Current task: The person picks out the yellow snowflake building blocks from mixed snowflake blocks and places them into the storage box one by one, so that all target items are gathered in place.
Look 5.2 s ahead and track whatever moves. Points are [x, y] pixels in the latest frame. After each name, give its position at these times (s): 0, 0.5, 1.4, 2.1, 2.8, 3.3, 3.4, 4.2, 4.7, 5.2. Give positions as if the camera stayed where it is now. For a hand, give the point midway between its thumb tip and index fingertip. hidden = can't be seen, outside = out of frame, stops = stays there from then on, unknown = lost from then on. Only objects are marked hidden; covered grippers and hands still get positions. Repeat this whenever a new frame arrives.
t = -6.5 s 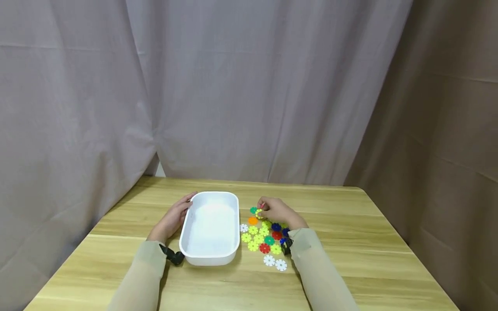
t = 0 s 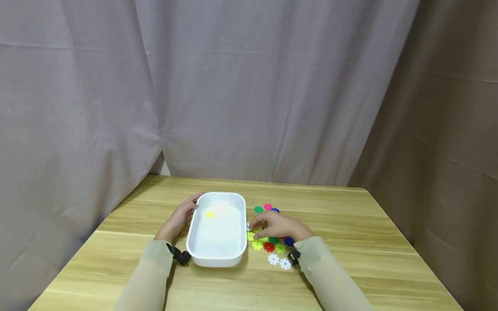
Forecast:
yellow snowflake block: [251, 236] [251, 236] [251, 236] [252, 232] [253, 226] [255, 225] [254, 223] [241, 210] [230, 209] [220, 210]
right hand: [260, 232] [259, 236] [261, 235] [264, 230] [264, 223] [264, 222] [264, 220] [254, 210] [240, 207] [231, 207]

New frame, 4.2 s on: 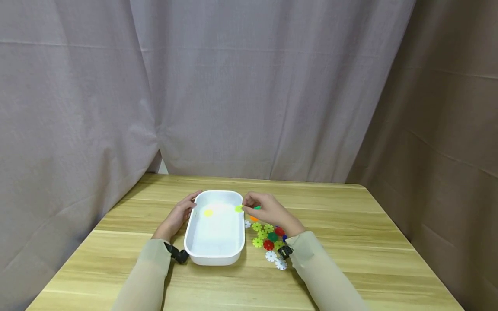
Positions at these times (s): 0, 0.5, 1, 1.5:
yellow snowflake block: [239, 208] [227, 207] [218, 208] [217, 208]
right hand: [251, 208] [238, 205] [229, 205] [226, 204]

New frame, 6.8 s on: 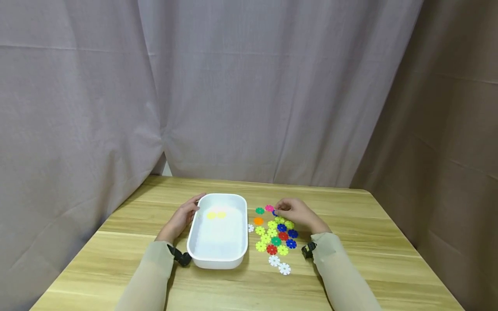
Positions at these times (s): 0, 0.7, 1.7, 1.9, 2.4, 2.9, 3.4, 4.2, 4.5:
yellow snowflake block: [279, 219] [279, 219] [279, 218] [279, 218] [279, 217] [279, 217] [277, 214] [263, 208] [253, 205]
right hand: [283, 210] [289, 219] [288, 219] [288, 219] [288, 218] [288, 215] [286, 212] [273, 206] [263, 203]

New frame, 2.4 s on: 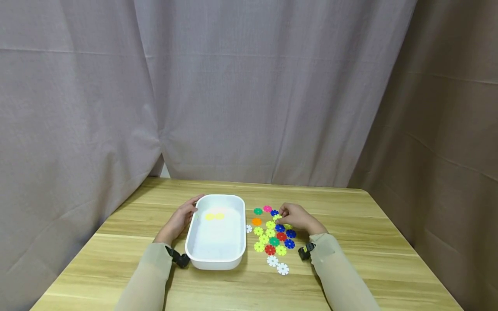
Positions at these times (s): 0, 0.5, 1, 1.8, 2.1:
yellow snowflake block: [277, 218] [277, 217] [275, 214] [261, 208] [251, 206]
right hand: [286, 218] [286, 215] [284, 212] [271, 206] [261, 204]

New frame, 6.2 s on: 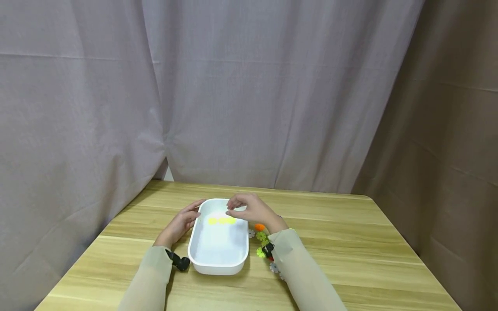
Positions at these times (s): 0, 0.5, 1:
right hand: [236, 210] [245, 211] [256, 209]

